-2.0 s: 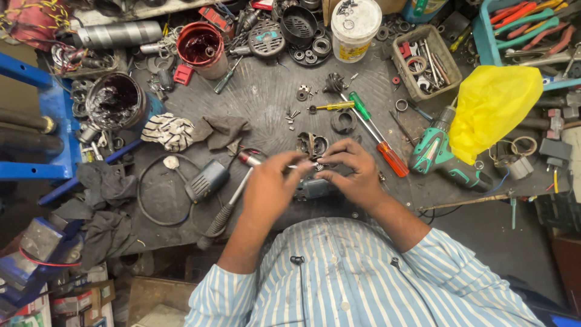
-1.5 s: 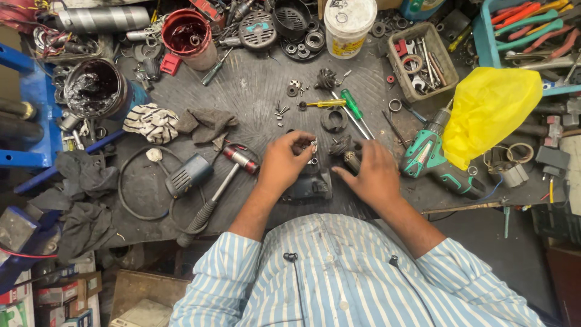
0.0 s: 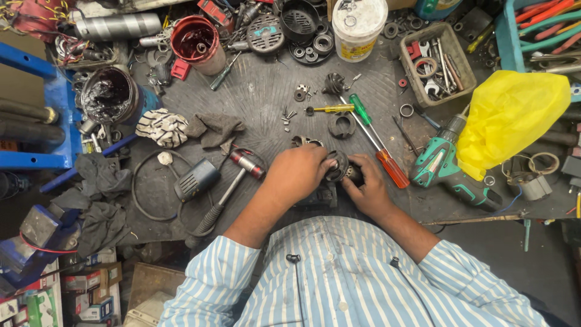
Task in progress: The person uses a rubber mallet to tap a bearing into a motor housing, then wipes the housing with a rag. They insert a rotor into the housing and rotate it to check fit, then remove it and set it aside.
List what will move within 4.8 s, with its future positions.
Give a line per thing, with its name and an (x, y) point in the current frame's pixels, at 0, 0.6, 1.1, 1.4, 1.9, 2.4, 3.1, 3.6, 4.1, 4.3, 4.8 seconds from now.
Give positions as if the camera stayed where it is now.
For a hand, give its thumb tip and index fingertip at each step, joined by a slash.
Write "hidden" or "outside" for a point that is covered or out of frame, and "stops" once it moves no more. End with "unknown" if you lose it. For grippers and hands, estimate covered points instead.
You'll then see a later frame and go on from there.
rotor with fan: (341, 168) (361, 158) (360, 155) (360, 156) (360, 157) (359, 156) (375, 159) (388, 156) (372, 159) (358, 162) (350, 167)
metal gear housing: (306, 142) (306, 142) (306, 142) (306, 142) (306, 142) (306, 142) (306, 142) (232, 119) (276, 135) (279, 143) (279, 143)
left hand: (332, 163)/(321, 161) (271, 120)/(271, 114) (287, 110)/(292, 101) (278, 113)/(289, 102) (275, 121)/(283, 115) (301, 112)/(303, 107) (316, 172)/(317, 117) (258, 131)/(202, 104) (313, 156)/(320, 150) (315, 158)/(315, 158) (337, 165)/(337, 155)
right hand: (342, 180)/(349, 159) (347, 173)/(361, 155) (350, 167)/(356, 155) (350, 167)/(355, 155) (349, 168)/(355, 156) (347, 168)/(353, 156) (359, 167)/(369, 156) (367, 161)/(374, 152) (357, 167)/(365, 156) (350, 172)/(354, 160) (345, 178)/(347, 164)

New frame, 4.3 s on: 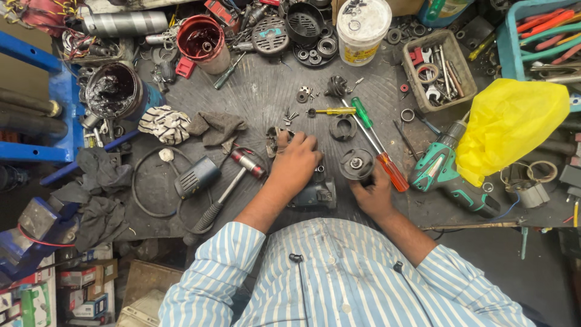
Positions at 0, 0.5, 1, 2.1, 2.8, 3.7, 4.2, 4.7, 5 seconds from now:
rotor with fan: (358, 166) (349, 171) (348, 170) (350, 174) (347, 179) (346, 184) (340, 196) (327, 200) (318, 207)
left hand: (315, 161)/(315, 160) (337, 168)/(338, 158) (339, 169)/(335, 162) (344, 175)/(332, 149) (340, 183)/(344, 172) (332, 190)/(325, 172) (315, 203)/(319, 185) (305, 203)/(308, 191) (293, 214)/(292, 190)
right hand: (349, 176)/(354, 164) (345, 181)/(347, 168) (343, 181)/(346, 168) (344, 185)/(348, 171) (342, 189)/(347, 176) (347, 197)/(348, 180) (341, 215)/(338, 194) (331, 214)/(333, 199) (324, 224)/(326, 206)

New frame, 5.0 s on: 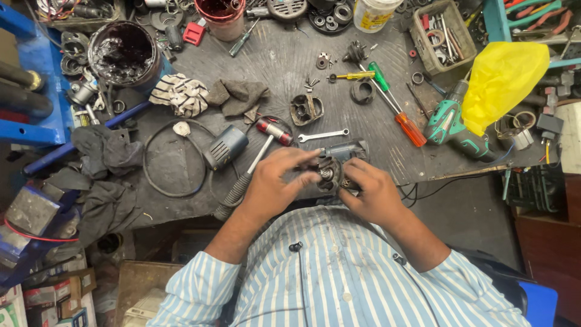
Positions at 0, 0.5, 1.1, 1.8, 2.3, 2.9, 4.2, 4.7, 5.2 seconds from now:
rotor with fan: (332, 175) (336, 182) (370, 151) (374, 142) (364, 144) (355, 138) (378, 168) (388, 179) (376, 174)
silver combination wrench: (324, 134) (324, 134) (324, 134) (336, 139) (362, 110) (374, 120) hidden hidden hidden
left hand: (318, 181)/(315, 157) (327, 183)/(325, 174) (228, 107)/(229, 102) (313, 138)/(311, 139) (336, 128)/(334, 119) (342, 139)/(350, 121) (356, 161)/(374, 153) (378, 179)/(393, 165) (388, 173)/(376, 159)
right hand: (339, 191)/(340, 173) (345, 195)/(345, 180) (365, 166)/(367, 154) (365, 160)/(369, 141) (357, 158)/(359, 142) (355, 152)/(364, 135) (379, 193)/(380, 191) (378, 211)/(363, 178) (357, 194)/(353, 181)

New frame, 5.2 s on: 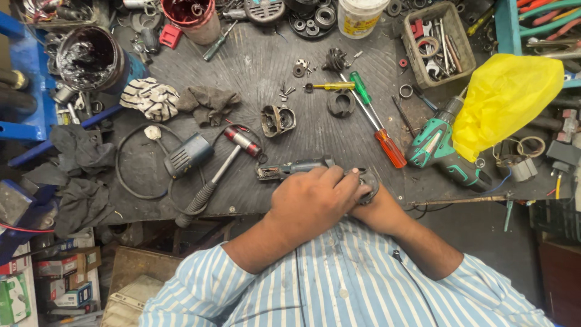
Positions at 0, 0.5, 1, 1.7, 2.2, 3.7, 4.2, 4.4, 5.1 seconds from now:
rotor with fan: (367, 187) (360, 202) (358, 206) (361, 169) (357, 176) (358, 176) (363, 176) (384, 164) (385, 154)
silver combination wrench: hidden hidden hidden (217, 125) (234, 122) stops
black plastic baffle ring: (341, 104) (341, 104) (341, 104) (341, 104) (341, 121) (320, 123) stops
dark bevel gear assembly: (335, 60) (335, 60) (335, 60) (335, 60) (335, 60) (302, 19) (276, 42) (265, 52) (265, 52)
green-handled screwdriver: (362, 91) (362, 91) (362, 91) (362, 91) (362, 91) (362, 91) (362, 91) (362, 92) (407, 80)
orange-handled screwdriver: (386, 143) (386, 143) (386, 143) (386, 143) (386, 143) (386, 143) (386, 143) (382, 133) (400, 135)
left hand: (363, 193)/(352, 176) (355, 200)/(342, 197) (354, 203)/(344, 195) (271, 103)/(270, 93) (328, 138)/(327, 120) (313, 41)/outside (266, 76)/(262, 26) (295, 107)/(293, 84) (261, 161)/(260, 151)
right hand: (344, 206)/(342, 192) (336, 224)/(334, 209) (334, 228)/(331, 208) (347, 180)/(348, 165) (342, 185)/(342, 179) (342, 182)/(343, 179) (344, 181)/(345, 174) (363, 167)/(361, 156) (363, 160)/(363, 151)

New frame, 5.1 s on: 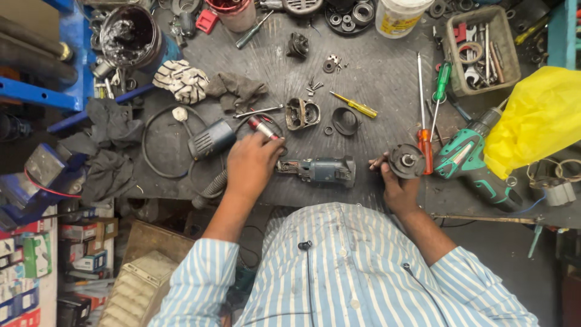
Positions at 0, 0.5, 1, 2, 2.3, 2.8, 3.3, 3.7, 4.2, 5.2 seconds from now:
rotor with fan: (407, 161) (388, 174) (395, 178) (425, 184) (423, 178) (415, 187) (396, 158) (422, 163) (332, 201) (354, 204)
left hand: (279, 154)/(280, 144) (343, 163)/(342, 155) (353, 162)/(354, 142) (358, 180)/(355, 148) (363, 186)/(368, 157) (364, 188)/(359, 172) (317, 135)/(313, 133) (356, 168)/(357, 152) (337, 192)/(340, 178) (341, 204)/(330, 182)
right hand: (384, 165)/(384, 155) (361, 192)/(379, 152) (376, 181)/(368, 151) (379, 183)/(356, 167) (374, 185)/(362, 160) (375, 192)/(357, 181) (375, 177)/(380, 160) (420, 163)/(423, 134) (381, 179)/(387, 154) (377, 177)/(375, 153)

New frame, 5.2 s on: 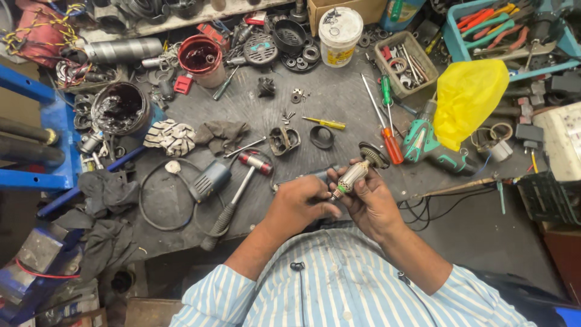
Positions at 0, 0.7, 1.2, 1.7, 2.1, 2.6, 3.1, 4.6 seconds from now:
rotor with fan: (358, 172) (372, 139) (381, 140) (381, 140) (381, 140) (381, 140) (381, 140) (356, 131)
black plastic baffle ring: (321, 137) (302, 146) (289, 153) (335, 205) (322, 210) (334, 189) (331, 198) (327, 194)
blue motor housing: (313, 177) (313, 177) (340, 178) (367, 195) (344, 201) (367, 178) (357, 185) (347, 178)
left hand: (337, 214)/(321, 198) (330, 159)/(315, 125) (302, 169)/(277, 138) (321, 238)/(311, 189) (313, 242)/(321, 190) (310, 207)/(320, 191) (321, 225)/(327, 218) (339, 220)/(307, 170)
right hand: (361, 180)/(352, 162) (354, 164)/(369, 146) (332, 202)/(323, 168) (331, 239)/(318, 189) (318, 240)/(300, 190) (349, 191)/(304, 171) (343, 179)/(301, 195) (338, 148)/(349, 112)

